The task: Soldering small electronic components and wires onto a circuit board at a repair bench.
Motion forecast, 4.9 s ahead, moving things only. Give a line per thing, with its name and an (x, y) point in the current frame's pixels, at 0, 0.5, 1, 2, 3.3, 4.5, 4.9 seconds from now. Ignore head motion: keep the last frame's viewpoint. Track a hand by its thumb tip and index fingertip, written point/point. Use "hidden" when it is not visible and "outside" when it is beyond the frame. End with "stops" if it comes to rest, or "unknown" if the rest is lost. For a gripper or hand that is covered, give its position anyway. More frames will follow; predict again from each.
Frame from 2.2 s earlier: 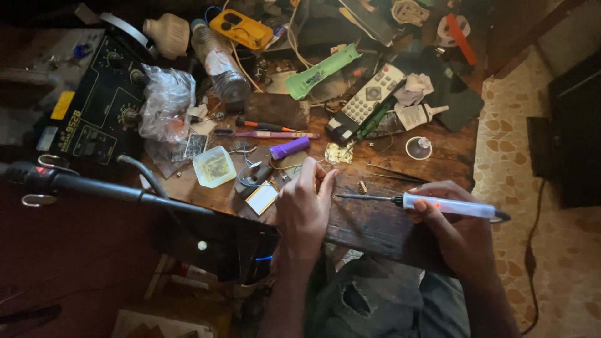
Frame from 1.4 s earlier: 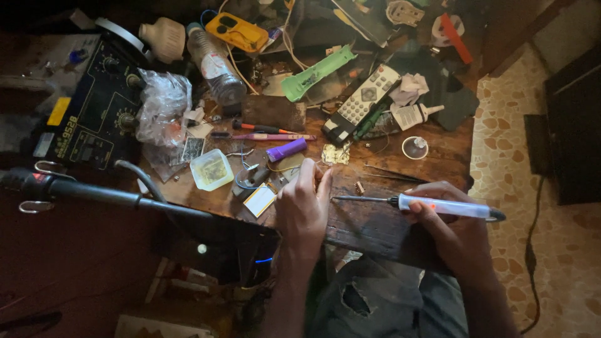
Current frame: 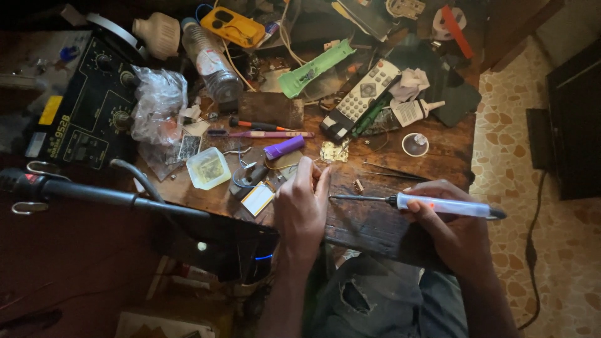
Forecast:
soldering iron with translucent white handle: (414, 203) (415, 202) (415, 202) (435, 199) (459, 196) (475, 191) (482, 193)
left hand: (330, 172)/(314, 183) (334, 171)/(315, 184) (331, 170)/(314, 184) (323, 173)/(314, 178) (354, 197)/(351, 194) (386, 220)/(377, 220) (355, 197)/(345, 203)
right hand: (411, 202)/(408, 197) (411, 201)/(407, 195) (412, 202)/(410, 197) (438, 197)/(431, 193) (477, 194)/(464, 189) (496, 191)/(484, 187) (505, 190)/(493, 188)

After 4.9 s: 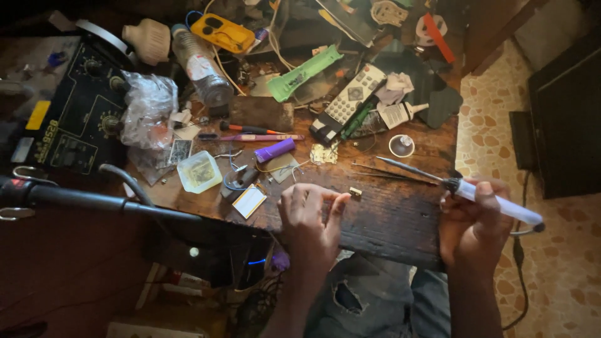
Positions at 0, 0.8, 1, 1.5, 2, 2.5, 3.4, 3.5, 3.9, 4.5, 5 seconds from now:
soldering iron with translucent white handle: (464, 190) (453, 213) (442, 230) (447, 230) (444, 229) (447, 229) (446, 230) (446, 229) (423, 226) (413, 237) (412, 237)
short thin red wire: hidden hidden hidden (319, 198) (307, 194) (361, 208) (355, 205) (351, 201) (343, 191) stops
left hand: (344, 195)/(335, 202) (335, 202)/(332, 207) (345, 200)/(339, 205) (316, 203)/(309, 207) (300, 198)/(301, 200) (357, 211)/(355, 211) (349, 210)/(344, 213) (346, 207)/(341, 210) (343, 198)/(337, 205) stops
right hand: (484, 186)/(474, 185) (467, 218)/(464, 209) (449, 233)/(454, 227) (452, 231)/(455, 224) (450, 231)/(454, 223) (454, 233)/(456, 224) (453, 234)/(454, 223) (452, 233)/(453, 224) (424, 230)/(431, 222) (412, 238)/(421, 236) (410, 237)/(419, 234)

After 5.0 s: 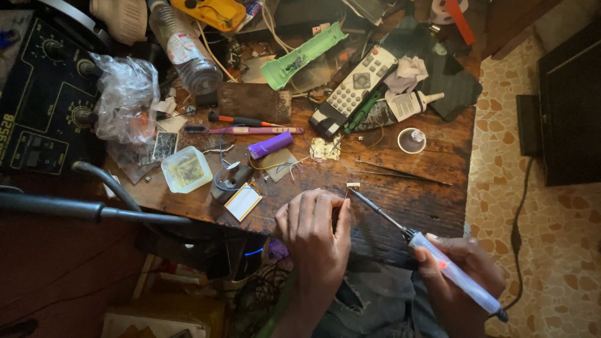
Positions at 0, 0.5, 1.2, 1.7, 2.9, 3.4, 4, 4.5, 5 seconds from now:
soldering iron with translucent white handle: (423, 246) (423, 247) (437, 253) (434, 251) stops
left hand: (346, 201)/(342, 208) (346, 201)/(341, 209) (356, 202)/(353, 208) (356, 201)/(353, 211) (356, 204)/(355, 212) (356, 202)/(355, 210) stops
right hand: (420, 247)/(430, 243) (421, 250)/(431, 243) (437, 250)/(443, 247) stops

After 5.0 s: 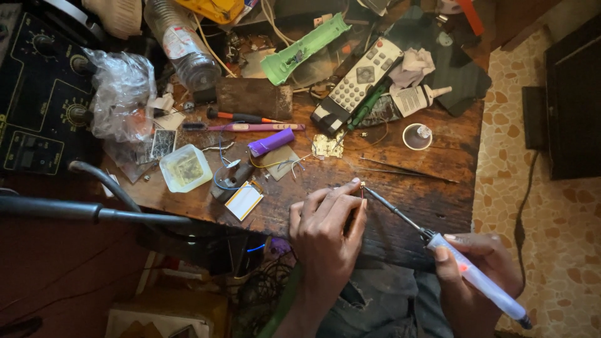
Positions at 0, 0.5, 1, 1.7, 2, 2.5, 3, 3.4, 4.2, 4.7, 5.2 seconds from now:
soldering iron with translucent white handle: (442, 247) (444, 248) (443, 247) (443, 248) (441, 247) (446, 251) (440, 248) (439, 249) (448, 250) (465, 243) (476, 233)
short thin red wire: (362, 192) (363, 192) (362, 191) (362, 192) (361, 191) (362, 192) (361, 192) (362, 192) (362, 192) (369, 195) (394, 254)
left hand: (366, 204)/(363, 207) (363, 202)/(361, 207) (362, 202)/(362, 209) (362, 201)/(361, 209) (362, 201)/(361, 210) (362, 202)/(360, 210) (363, 202)/(361, 210) (362, 202)/(362, 209) (362, 202)/(361, 208) (366, 204)/(363, 205) (374, 258)/(377, 263)
right hand: (445, 245)/(450, 246) (445, 246)/(450, 245) (444, 245)/(449, 243) (444, 247)/(450, 244) (443, 247)/(449, 244) (446, 249)/(452, 246) (441, 247)/(449, 245) (439, 248)/(449, 244) (449, 248)/(455, 245) (481, 271)/(476, 232) (419, 262)/(453, 251)

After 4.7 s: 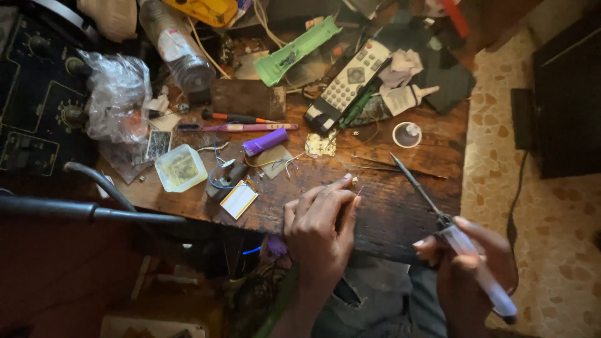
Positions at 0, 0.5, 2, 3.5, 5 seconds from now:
soldering iron with translucent white handle: (453, 235) (461, 223) (478, 241) (452, 240) (454, 204)
short thin red wire: (361, 191) (384, 244) (362, 208) (352, 189) (353, 179)
left hand: (357, 199)/(354, 200) (364, 248)/(367, 253) (359, 215)/(354, 223) (346, 197)/(341, 203) (351, 186)/(353, 193)
right hand: (468, 260)/(464, 225) (409, 253)/(440, 241) (471, 277)/(485, 230) (448, 255)/(452, 224) (451, 197)/(452, 199)

